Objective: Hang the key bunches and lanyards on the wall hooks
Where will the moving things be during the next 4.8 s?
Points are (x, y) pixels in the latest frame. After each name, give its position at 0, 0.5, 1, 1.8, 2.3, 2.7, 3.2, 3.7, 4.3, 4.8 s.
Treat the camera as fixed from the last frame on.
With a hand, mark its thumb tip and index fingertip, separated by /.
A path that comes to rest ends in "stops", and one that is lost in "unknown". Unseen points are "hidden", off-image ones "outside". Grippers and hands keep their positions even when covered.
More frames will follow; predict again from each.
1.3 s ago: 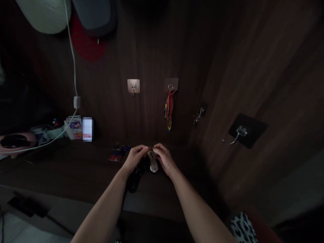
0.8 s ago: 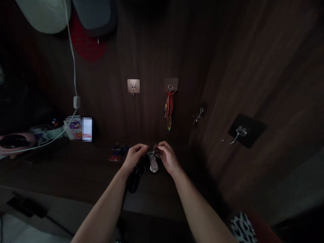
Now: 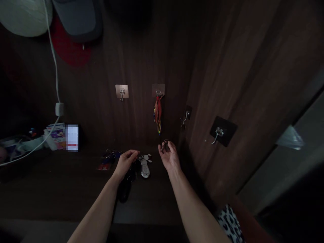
small brass keys on a ring: (165, 146) (176, 133) (179, 122) (180, 130) (181, 125) stops
keys with yellow tag: hidden hidden hidden hidden hidden (130, 155) (130, 155) (130, 156) (136, 156) (139, 156)
left hand: (139, 152)/(139, 153) (142, 154)/(142, 156) (142, 154)/(142, 157) (143, 154)/(143, 157) (134, 149)/(137, 153) (122, 147)/(127, 151) (118, 150)/(119, 148) (128, 157)/(130, 154) (138, 154)/(136, 153) (139, 152)/(138, 153)
right hand: (168, 143)/(171, 144) (177, 126)/(177, 130) (177, 120)/(178, 121) (178, 135)/(179, 133) (167, 149)/(168, 147) (153, 153)/(153, 152) (140, 169)/(137, 165) (144, 165)/(140, 162) (143, 160)/(141, 152) (142, 157)/(141, 156)

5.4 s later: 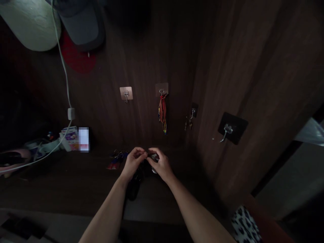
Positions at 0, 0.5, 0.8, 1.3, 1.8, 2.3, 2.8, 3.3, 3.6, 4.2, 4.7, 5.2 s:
keys with yellow tag: (147, 155) (154, 154) (160, 151) (174, 143) (182, 124) (185, 125) stops
key bunch with silver fob: (154, 167) (154, 167) (154, 167) (154, 167) (154, 167) (154, 167) (154, 167) (154, 167) (154, 167) (151, 161) (154, 158) (161, 157)
left hand: (147, 154)/(144, 152) (144, 151)/(143, 152) (142, 153)/(142, 153) (141, 155)/(143, 156) (142, 156)/(143, 157) (142, 156)/(143, 157) (142, 156)/(143, 157) (140, 156)/(142, 157) (139, 156)/(141, 156) (135, 154)/(136, 155) (146, 161)/(146, 157) (140, 159)/(142, 156)
right hand: (148, 158)/(148, 151) (153, 151)/(152, 150) (161, 147)/(160, 145) (174, 139)/(174, 138) (183, 118)/(183, 119) (186, 121)/(186, 123) (180, 132)/(182, 133) (162, 150)/(164, 150) (157, 160)/(157, 160) (153, 168)/(148, 166) (162, 165)/(157, 163) (173, 161)/(168, 157)

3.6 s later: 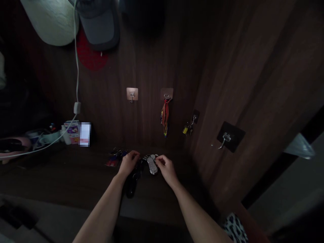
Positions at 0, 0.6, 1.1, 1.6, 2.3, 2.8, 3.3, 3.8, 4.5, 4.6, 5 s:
key bunch with silver fob: (152, 165) (153, 160) (155, 158) (161, 158) (166, 157) stops
blue and black keys on a large ring: (131, 186) (131, 186) (131, 186) (131, 186) (131, 186) (145, 173) (153, 167) (153, 165) (150, 161) (150, 162) (152, 163)
left hand: (138, 155)/(140, 155) (135, 153)/(136, 154) (145, 160)/(145, 157) (139, 159)/(141, 155) (133, 152)/(135, 151) (136, 152)/(139, 151) (147, 160)/(150, 160) (152, 162)/(152, 162) (147, 154)/(147, 155) stops
right hand: (156, 160)/(156, 161) (151, 168)/(147, 166) (160, 166)/(156, 164) (170, 163)/(166, 159) (145, 172)/(138, 169) (150, 165)/(148, 166) (156, 160)/(154, 160) (155, 158)/(154, 157) (153, 157)/(150, 156) (152, 157)/(151, 158) (155, 157)/(155, 157)

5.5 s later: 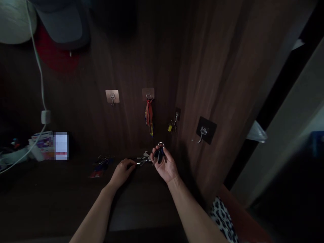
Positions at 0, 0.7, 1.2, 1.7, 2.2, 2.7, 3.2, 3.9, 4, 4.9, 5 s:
blue and black keys on a large ring: (159, 153) (183, 147) (187, 150) (194, 154) stops
left hand: (134, 166)/(136, 166) (135, 165)/(136, 166) (134, 165)/(136, 166) (134, 165)/(136, 166) (125, 161)/(129, 158) (122, 161)/(123, 160) (127, 159)/(128, 160) (130, 157)/(130, 159) (130, 157)/(130, 158) (134, 159)/(135, 157) (134, 159)/(135, 157)
right hand: (163, 148)/(162, 145) (191, 144)/(189, 140) (195, 150)/(191, 145) (178, 150)/(177, 148) (158, 149)/(158, 148) (145, 156)/(144, 156) (143, 159)/(142, 160) (138, 163)/(138, 162) (140, 161)/(140, 161) (138, 159)/(136, 157) (136, 161)/(134, 157)

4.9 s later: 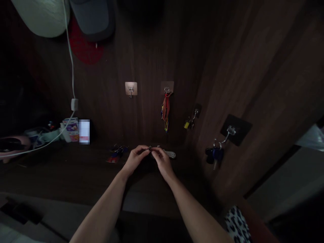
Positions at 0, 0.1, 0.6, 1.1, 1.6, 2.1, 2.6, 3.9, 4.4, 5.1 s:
black key with metal clip: (150, 151) (150, 152) (149, 157) (151, 161) (163, 154) (171, 151) (191, 150) (208, 155) stops
left hand: (150, 151)/(150, 150) (149, 151)/(149, 150) (148, 151)/(148, 150) (148, 151)/(149, 149) (148, 151)/(148, 152) (150, 155)/(151, 156) (151, 157)/(152, 159) (151, 158)/(152, 159) (151, 158)/(152, 159) (141, 153)/(143, 152)
right hand: (153, 151)/(151, 150) (151, 153)/(149, 150) (149, 153)/(148, 154) (150, 153)/(149, 154) (165, 147)/(163, 147) (174, 144)/(171, 144) (196, 143)/(196, 142) (201, 148)/(199, 142) (179, 149)/(180, 148) (170, 150)/(170, 150)

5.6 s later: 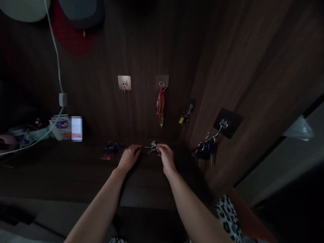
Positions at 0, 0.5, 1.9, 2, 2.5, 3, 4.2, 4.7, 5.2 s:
small dark key on a ring: hidden hidden (144, 151) (145, 151) (154, 146) (165, 134) (184, 118) stops
left hand: (140, 150)/(143, 147) (147, 156)/(150, 155) (144, 147)/(146, 146) (143, 146)/(146, 145) (141, 147)/(144, 145) (143, 151)/(146, 150) (143, 151)/(146, 151) (143, 150)/(146, 150) (122, 141)/(123, 138)
right hand: (159, 147)/(158, 146) (157, 147)/(157, 146) (145, 150)/(144, 151) (146, 149)/(145, 151) (155, 143)/(152, 143) (167, 130)/(165, 130) (183, 121)/(182, 122) (171, 134)/(172, 135) (157, 149)/(157, 145)

